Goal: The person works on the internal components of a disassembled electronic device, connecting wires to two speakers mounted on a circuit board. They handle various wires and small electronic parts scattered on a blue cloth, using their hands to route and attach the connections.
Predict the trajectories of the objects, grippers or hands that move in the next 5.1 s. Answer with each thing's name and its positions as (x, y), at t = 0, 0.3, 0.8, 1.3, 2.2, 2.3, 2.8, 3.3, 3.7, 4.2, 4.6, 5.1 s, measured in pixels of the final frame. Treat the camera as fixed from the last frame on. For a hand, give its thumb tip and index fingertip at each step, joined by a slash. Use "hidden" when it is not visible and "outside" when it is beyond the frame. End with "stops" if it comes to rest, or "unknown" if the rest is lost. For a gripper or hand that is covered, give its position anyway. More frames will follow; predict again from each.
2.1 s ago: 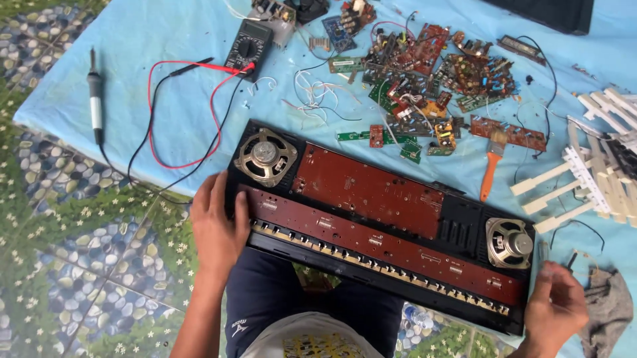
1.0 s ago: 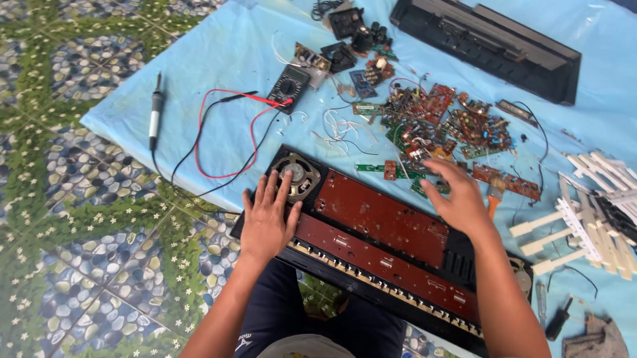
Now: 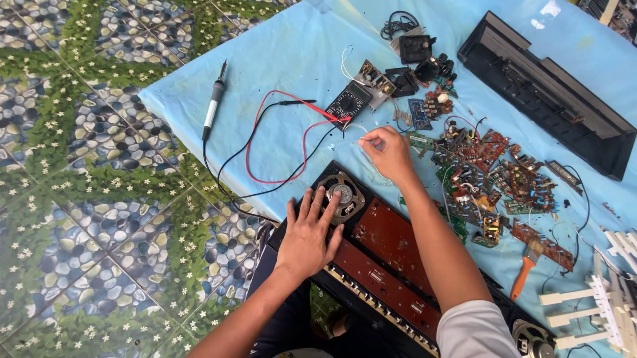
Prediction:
short white wire: (360, 139) (384, 143) (400, 162) (392, 240) (401, 333) (398, 326) (399, 344) outside outside outside (384, 354) (496, 243)
left hand: (342, 227)/(340, 191) (343, 228)/(340, 192) (342, 227)/(334, 194) (388, 254)/(390, 243) (400, 357)/(393, 357) (388, 350)/(379, 347) outside outside outside outside outside (324, 328)/(309, 320)
right hand: (363, 143)/(366, 140) (386, 146)/(385, 142) (409, 169)/(403, 156) (403, 254)/(399, 238) (397, 336)/(391, 333) (412, 339)/(401, 335) (418, 345)/(422, 348) (441, 352)/(441, 354) (476, 349)/(472, 354) (426, 353)/(425, 350) (408, 352)/(407, 348) (505, 250)/(510, 246)

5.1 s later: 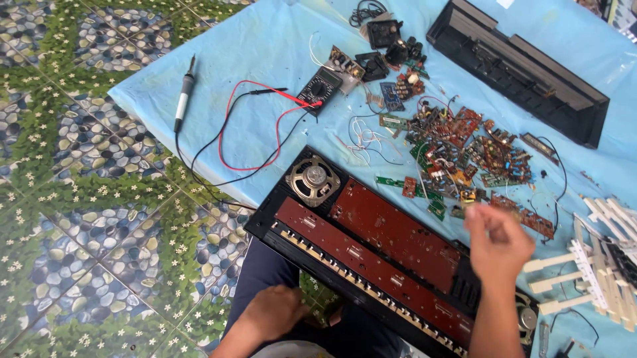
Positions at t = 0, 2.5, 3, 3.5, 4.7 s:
bundled black cable: (366, 12) (367, 4) outside outside (453, 312)
right hand: (472, 211)/(476, 206) (360, 29)/(362, 32) outside outside (533, 319)/(523, 306)

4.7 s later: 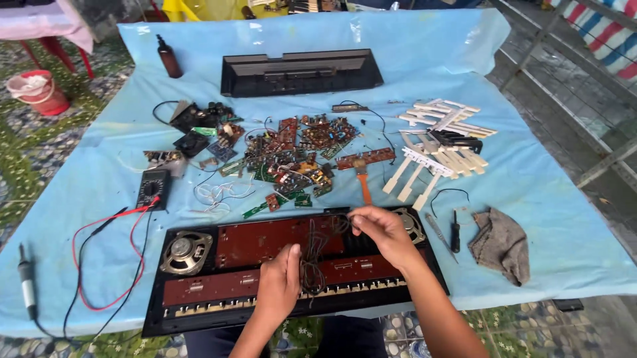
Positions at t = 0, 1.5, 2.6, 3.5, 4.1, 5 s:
bundled black cable: (315, 261) (148, 96) (148, 96) hidden hidden hidden
long thin white wire: hidden hidden (346, 147) (293, 222) (286, 235) (264, 237)
left hand: (297, 253)/(300, 273) (207, 255)/(213, 260) (243, 214)/(205, 188) (234, 223)/(221, 233) (230, 236)/(218, 243) (176, 284)/(171, 272)
right hand: (355, 221)/(346, 219) (333, 141)/(333, 132) (353, 140)/(353, 135) (367, 216)/(359, 212) (377, 229)/(371, 226) (366, 236)/(364, 233)

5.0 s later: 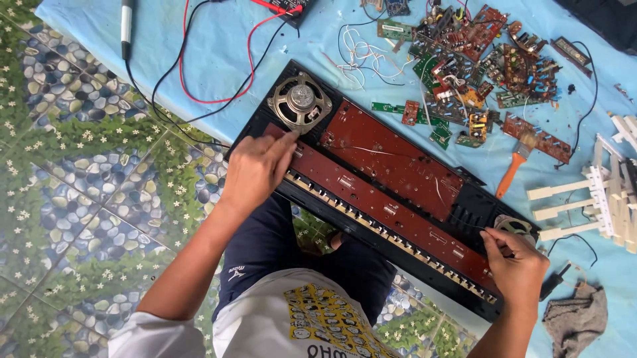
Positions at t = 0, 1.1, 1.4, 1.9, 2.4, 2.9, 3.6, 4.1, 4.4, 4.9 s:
long thin white wire: (398, 159) (406, 159) (402, 159) (415, 151) (427, 147) (399, 217) (471, 227) (405, 199) (402, 189) (414, 192)
left hand: (292, 145)/(294, 129) (298, 125)/(305, 133) (293, 127)/(294, 135) (401, 195)/(411, 166) (428, 187)/(420, 138) (371, 134)/(355, 128) (446, 225)/(436, 209) (346, 183)/(317, 171) (341, 155)/(323, 153) (355, 153)/(342, 152)
right hand: (486, 233)/(488, 230) (486, 237)/(488, 232) (485, 235)/(487, 231) (478, 215)/(485, 216) (479, 244)/(488, 247) (490, 257)/(500, 258) (488, 224)/(496, 224) (515, 233)/(521, 232) (500, 231)/(505, 229) (497, 240)/(501, 239)

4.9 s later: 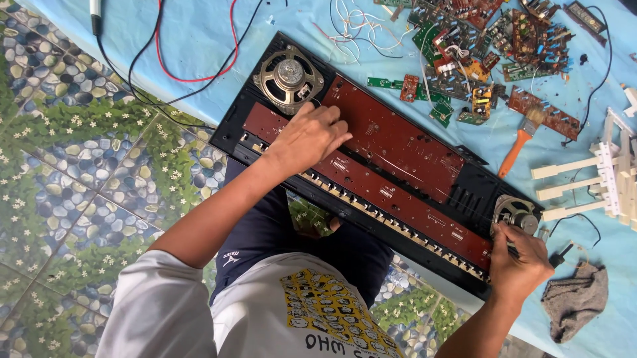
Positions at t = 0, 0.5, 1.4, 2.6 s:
long thin white wire: (413, 177) (414, 173) (424, 153) (419, 166)
left hand: (351, 136)/(337, 136) (349, 125)/(336, 126) (357, 101)/(341, 106) (353, 116)/(340, 119)
right hand: (500, 224)/(504, 224) (498, 219)/(503, 219) (508, 205)/(513, 201) (503, 219)/(502, 212)

